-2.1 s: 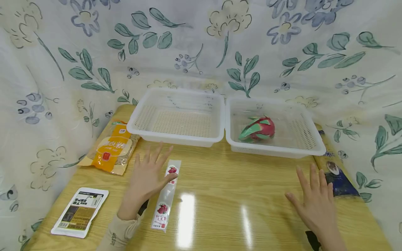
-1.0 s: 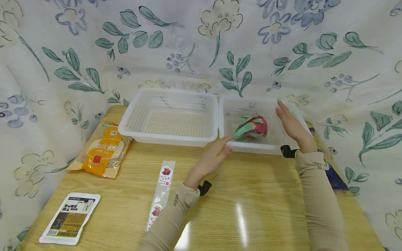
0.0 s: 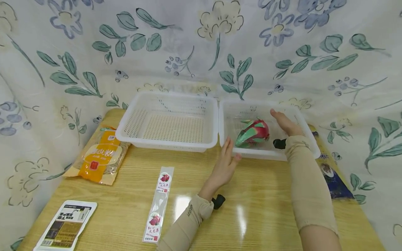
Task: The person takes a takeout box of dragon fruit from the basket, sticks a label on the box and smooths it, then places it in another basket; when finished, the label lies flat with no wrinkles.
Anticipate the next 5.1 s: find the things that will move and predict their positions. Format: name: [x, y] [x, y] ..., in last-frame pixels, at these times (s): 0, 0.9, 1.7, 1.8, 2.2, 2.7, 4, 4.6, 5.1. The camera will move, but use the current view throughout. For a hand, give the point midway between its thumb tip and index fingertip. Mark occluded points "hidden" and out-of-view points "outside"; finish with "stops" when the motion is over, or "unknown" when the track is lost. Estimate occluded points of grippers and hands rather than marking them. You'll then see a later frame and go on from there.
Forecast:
clear plastic takeout box with dragon fruit: [254, 132] [254, 132] [258, 130] [259, 128] [268, 122] [269, 117] [220, 158] [215, 185] [211, 195]
right hand: [270, 110] [270, 126] [275, 124] [278, 121] [286, 116] [292, 108] [252, 147] [240, 181] [235, 190]

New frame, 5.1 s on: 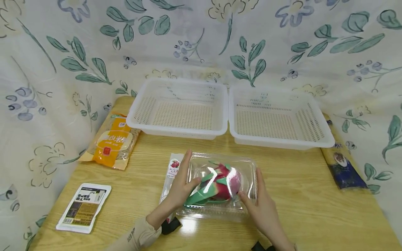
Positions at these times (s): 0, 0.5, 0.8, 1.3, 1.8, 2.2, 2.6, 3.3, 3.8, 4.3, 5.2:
dragon fruit label sticker: [174, 168] [174, 168] [174, 168] [174, 168] [172, 170] [168, 171] [168, 178] [162, 178] [166, 182] [166, 183] [158, 196]
label backing strip: [168, 187] [168, 187] [168, 187] [168, 187] [166, 192] [162, 195] [164, 196] [150, 202] [152, 208] [153, 202] [150, 201]
left hand: [192, 163] [191, 163] [189, 164] [167, 161] [164, 171] [159, 173] [164, 179] [154, 174] [160, 183] [157, 183] [149, 172]
right hand: [245, 179] [245, 180] [244, 180] [245, 180] [245, 182] [245, 182] [245, 182] [242, 173] [170, 183] [168, 174] [157, 190]

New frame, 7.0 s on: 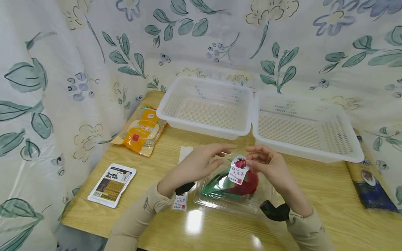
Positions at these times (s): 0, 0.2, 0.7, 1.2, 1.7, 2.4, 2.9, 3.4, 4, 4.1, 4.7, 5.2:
clear plastic takeout box with dragon fruit: [234, 182] [234, 182] [234, 182] [234, 182] [234, 182] [234, 182] [234, 182] [240, 181] [252, 172] [259, 167] [295, 137] [306, 123]
dragon fruit label sticker: [239, 169] [243, 173] [246, 176] [243, 177] [240, 174] [241, 174] [241, 177] [243, 179] [255, 169] [261, 164] [296, 133] [313, 114]
left hand: [226, 155] [242, 171] [237, 175] [234, 181] [238, 194] [233, 177] [227, 173] [216, 170] [228, 161] [233, 156] [260, 123] [269, 115]
right hand: [242, 157] [246, 156] [242, 161] [239, 166] [232, 182] [240, 173] [251, 174] [266, 181] [282, 171] [289, 166] [331, 137] [347, 119]

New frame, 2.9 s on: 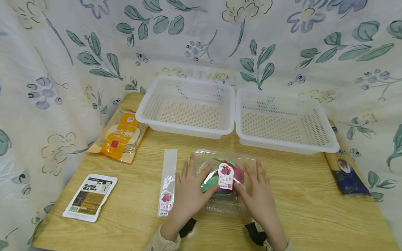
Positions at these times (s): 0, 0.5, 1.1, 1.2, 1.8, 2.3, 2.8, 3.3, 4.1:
clear plastic takeout box with dragon fruit: [223, 180] [225, 180] [236, 171] [242, 166] [275, 134] [285, 119] [286, 109] [274, 113] [271, 122]
dragon fruit label sticker: [225, 176] [227, 179] [239, 169] [244, 163] [275, 130] [291, 111] [293, 100] [275, 106] [275, 115]
left hand: [212, 174] [200, 172] [211, 162] [215, 157] [241, 122] [249, 113] [245, 128] [249, 136] [247, 132]
right hand: [235, 174] [250, 178] [264, 168] [270, 163] [307, 132] [322, 114] [321, 103] [298, 103] [292, 114]

